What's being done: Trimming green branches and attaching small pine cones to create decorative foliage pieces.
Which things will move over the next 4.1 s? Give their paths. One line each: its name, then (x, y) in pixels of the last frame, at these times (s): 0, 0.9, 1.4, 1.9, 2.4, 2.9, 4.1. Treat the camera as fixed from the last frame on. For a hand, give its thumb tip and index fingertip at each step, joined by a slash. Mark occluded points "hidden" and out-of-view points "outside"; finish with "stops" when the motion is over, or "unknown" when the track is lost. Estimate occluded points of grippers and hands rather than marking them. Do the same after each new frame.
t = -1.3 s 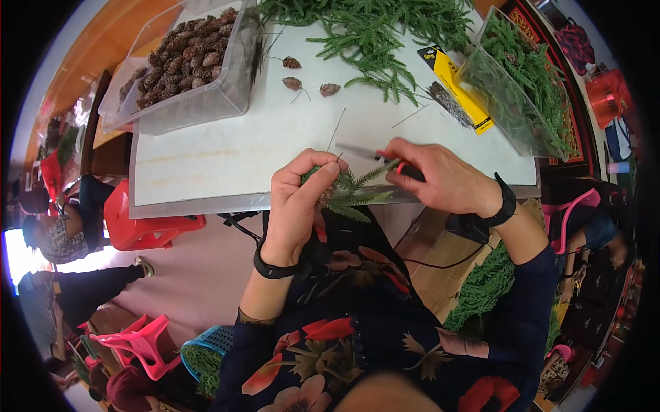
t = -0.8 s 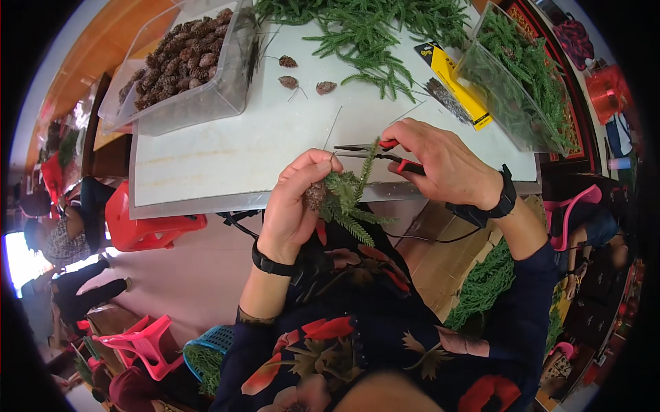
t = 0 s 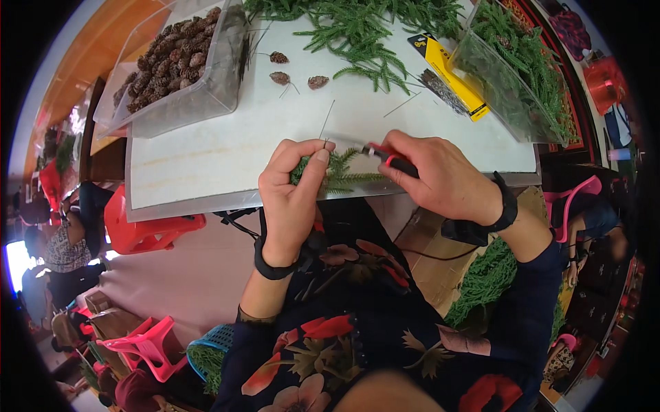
red and black needle-nose pliers: (373, 152) (375, 163) (386, 155) (384, 158) (381, 161) (381, 154) (383, 167)
green sprig bundle with pine cone: (330, 175) (339, 216) (349, 201) (335, 183) (342, 182) (344, 198) (346, 193)
left hand: (323, 155)/(326, 150) (327, 178)/(338, 180) (340, 178)/(350, 170) (333, 164)/(335, 154) (336, 167)/(335, 157) (335, 164)/(349, 163) (337, 164)/(343, 161)
right hand: (390, 169)/(392, 153) (394, 173)/(383, 149) (410, 174)/(408, 157) (389, 183)/(409, 163) (388, 186)/(406, 165) (409, 161)/(416, 148) (396, 192)/(384, 173)

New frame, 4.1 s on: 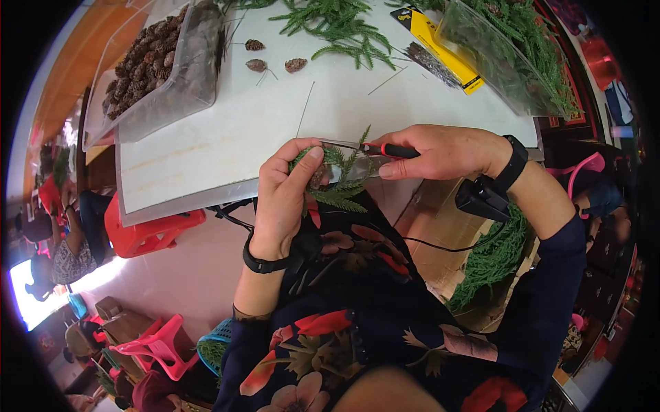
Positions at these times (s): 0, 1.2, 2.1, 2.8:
red and black needle-nose pliers: (369, 148) (363, 142) (374, 127) (363, 145)
right hand: (383, 175)/(372, 155) (396, 149)/(392, 128) (401, 147)/(392, 120) (377, 175)/(368, 151)

